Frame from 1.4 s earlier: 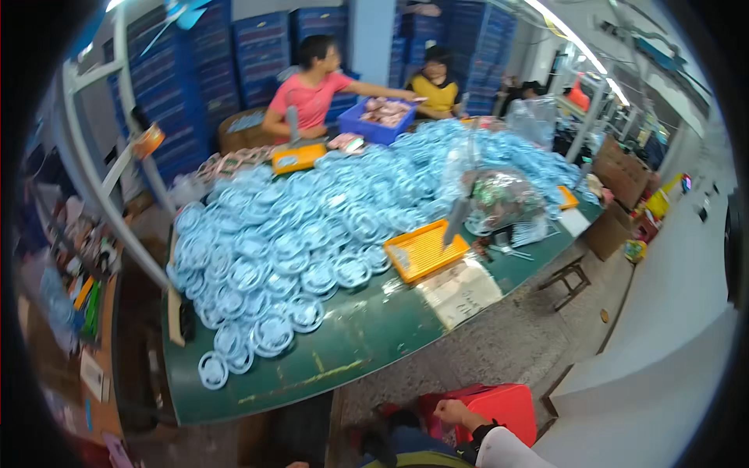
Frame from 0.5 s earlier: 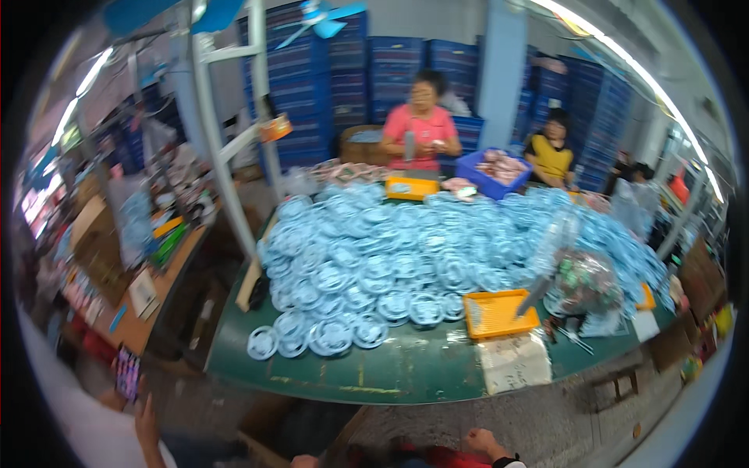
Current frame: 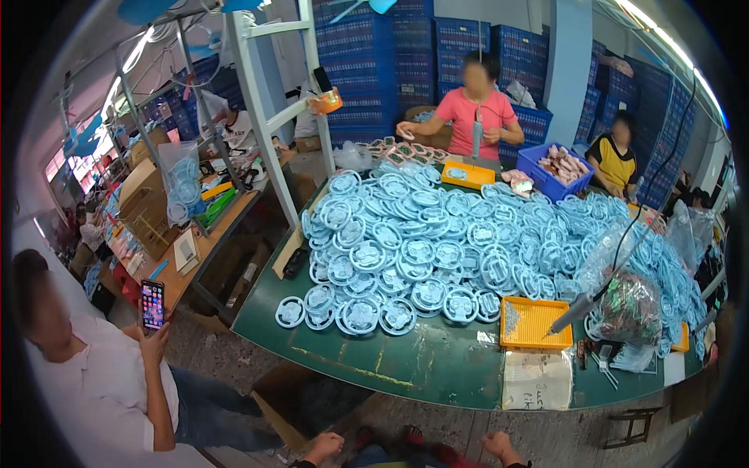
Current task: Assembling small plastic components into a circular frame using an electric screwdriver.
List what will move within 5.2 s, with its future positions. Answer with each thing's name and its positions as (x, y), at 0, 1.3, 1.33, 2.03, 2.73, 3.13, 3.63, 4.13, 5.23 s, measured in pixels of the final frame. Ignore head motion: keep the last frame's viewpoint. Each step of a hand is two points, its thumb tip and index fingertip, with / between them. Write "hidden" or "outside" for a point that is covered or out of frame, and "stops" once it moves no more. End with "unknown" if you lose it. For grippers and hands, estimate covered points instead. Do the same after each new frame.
left hand: (340, 439)/(341, 441) (337, 404)/(335, 403) (337, 404)/(334, 403) (332, 379)/(330, 376) (349, 370)/(347, 365) (349, 385)/(347, 377) (358, 421)/(355, 420) (453, 382)/(450, 383) (457, 341)/(455, 338)
right hand: (480, 438)/(485, 440) (488, 418)/(492, 402) (488, 415)/(491, 398) (487, 319)/(490, 298) (487, 173)/(488, 172) (501, 346)/(500, 337) (528, 437)/(524, 434) (542, 436)/(538, 441) (481, 398)/(478, 393)

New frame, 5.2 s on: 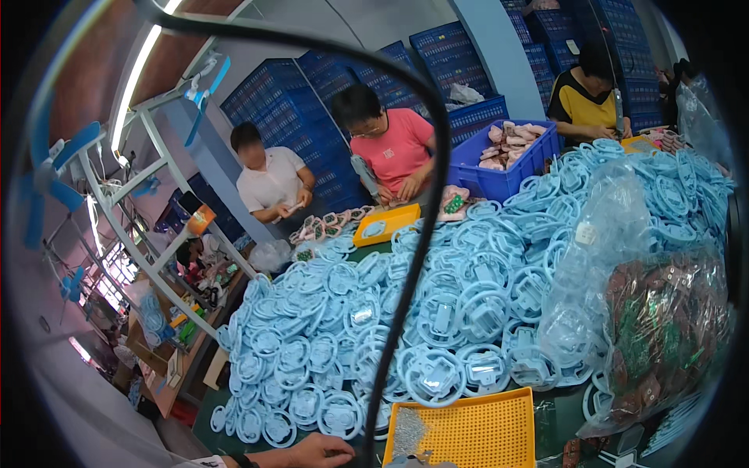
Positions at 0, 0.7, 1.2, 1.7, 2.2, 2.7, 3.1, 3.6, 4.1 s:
left hand: (346, 459)/(350, 454) outside outside outside/(406, 461) outside/(404, 461) outside/(401, 458) outside/(397, 458) outside/(408, 456) outside/(403, 450)
right hand: outside outside outside outside/(548, 467) outside/(538, 463) outside/(547, 456) outside/(551, 455) (560, 463)/(584, 431) (551, 461)/(557, 444)

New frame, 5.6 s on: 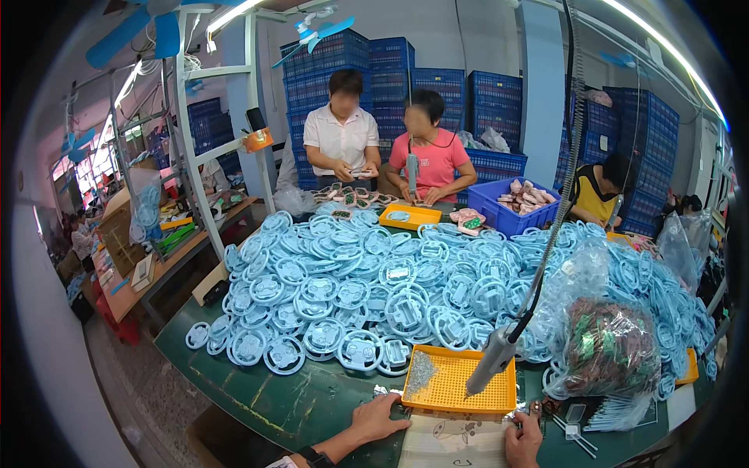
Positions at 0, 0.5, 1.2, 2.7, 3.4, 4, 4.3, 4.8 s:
orange perforated screw tray: (460, 380) (460, 380) (460, 380) (453, 399) (449, 405) (364, 398) (302, 355) (281, 350)
gray electric screwdriver: (491, 360) (491, 360) (491, 360) (491, 360) (534, 332) (529, 343) stops
left hand: (410, 422)/(398, 399) (409, 425)/(395, 399) (406, 414)/(396, 398) (395, 410)/(397, 412) (393, 415)/(394, 411) (295, 412)/(302, 408) (237, 382)/(244, 381) (224, 380)/(232, 381)
right hand: (515, 426)/(518, 414) (514, 428)/(519, 415) (510, 426)/(519, 408) (457, 423)/(454, 407) (482, 372)/(485, 354) (422, 395)/(414, 378) (341, 412)/(334, 387) (360, 399)/(363, 371)

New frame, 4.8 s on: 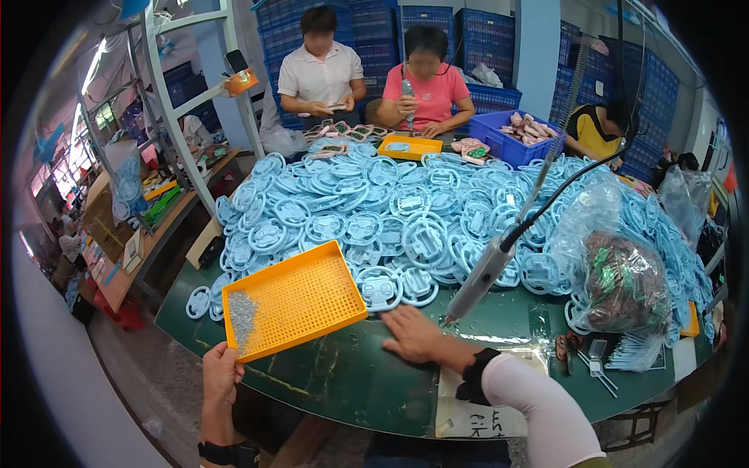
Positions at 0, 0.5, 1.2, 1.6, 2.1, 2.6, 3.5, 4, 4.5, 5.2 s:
orange perforated screw tray: (294, 302) (322, 309) (358, 323) (394, 359) (433, 351) (463, 354) (489, 374) (502, 389) (527, 393) (482, 388)
gray electric screwdriver: (479, 280) (479, 280) (479, 280) (479, 280) (537, 266) (568, 272) (561, 266) (548, 307) (548, 307) (533, 269)
light blue circular plastic frame: (378, 288) (396, 319) (372, 316) (357, 314) stops
left hand: (235, 348)/(244, 348) (259, 349)/(267, 350) (292, 356)/(299, 355) (326, 380)/(331, 375) (365, 370)/(369, 365) (399, 370)/(400, 365) (427, 377)/(427, 371) (443, 390)/(444, 383) (472, 384)/(475, 379) (419, 381)/(422, 375)
right hand: (384, 344)/(382, 313) (390, 340)/(378, 316) (455, 307)/(453, 287) (450, 310)/(447, 294) (499, 315)/(493, 300) (517, 317)/(524, 292) (503, 322)/(501, 304) (507, 355)/(497, 345) (541, 357)/(532, 347) (484, 324)/(480, 305)

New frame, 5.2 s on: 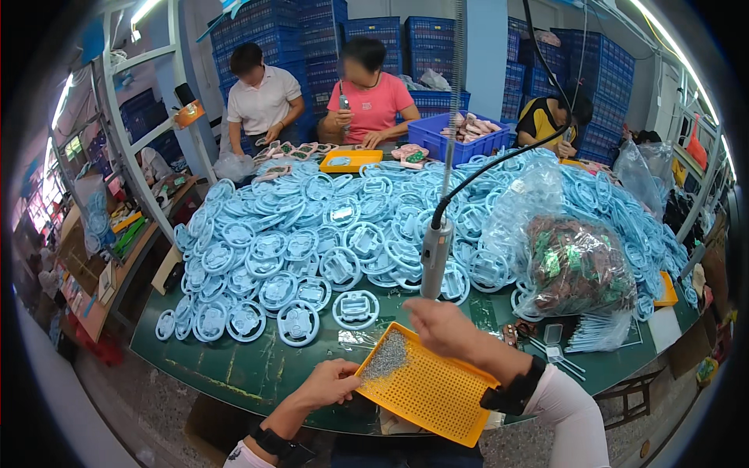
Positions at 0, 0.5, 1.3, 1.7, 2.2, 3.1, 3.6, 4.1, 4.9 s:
orange perforated screw tray: (428, 384) (382, 363) (367, 280) (377, 267) (371, 261) (369, 335) (359, 344) (419, 377) (546, 354)
gray electric screwdriver: (434, 260) (473, 266) stops
left hand: (360, 381)/(365, 375) (310, 359)/(319, 356) (342, 329)/(340, 321) (341, 298)/(344, 302) (335, 290)/(338, 297) (333, 339)/(329, 354) (315, 353)/(314, 362) (361, 372)/(355, 386) (493, 373)/(485, 382)
right hand: (411, 320)/(406, 302) (391, 323)/(393, 315) (400, 272)/(402, 272) (411, 263)/(411, 259) (412, 256)/(413, 242) (368, 330)/(370, 320) (358, 323)/(355, 314) (459, 352)/(462, 347) (632, 283)/(631, 289)

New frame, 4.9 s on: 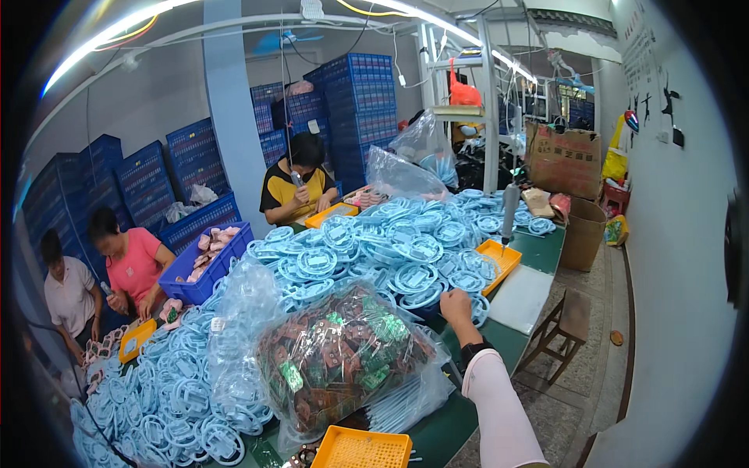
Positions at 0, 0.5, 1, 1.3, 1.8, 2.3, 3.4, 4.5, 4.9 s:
orange perforated screw tray: (363, 452) (365, 445) (365, 443) (364, 437) (362, 436) (361, 437) (356, 450) (354, 450) (349, 452)
small dark blue screw bin: hidden (417, 301) (417, 301) (417, 301) (417, 301) (417, 301) (417, 301) (428, 286) (437, 282)
right hand: (445, 291)/(450, 294) (413, 260)/(417, 269) (435, 286)/(443, 278) (434, 283)/(441, 277) (428, 278)/(436, 274) (416, 247)/(421, 239) (442, 284)/(457, 280) (460, 265)/(463, 267) (474, 271)/(476, 272)

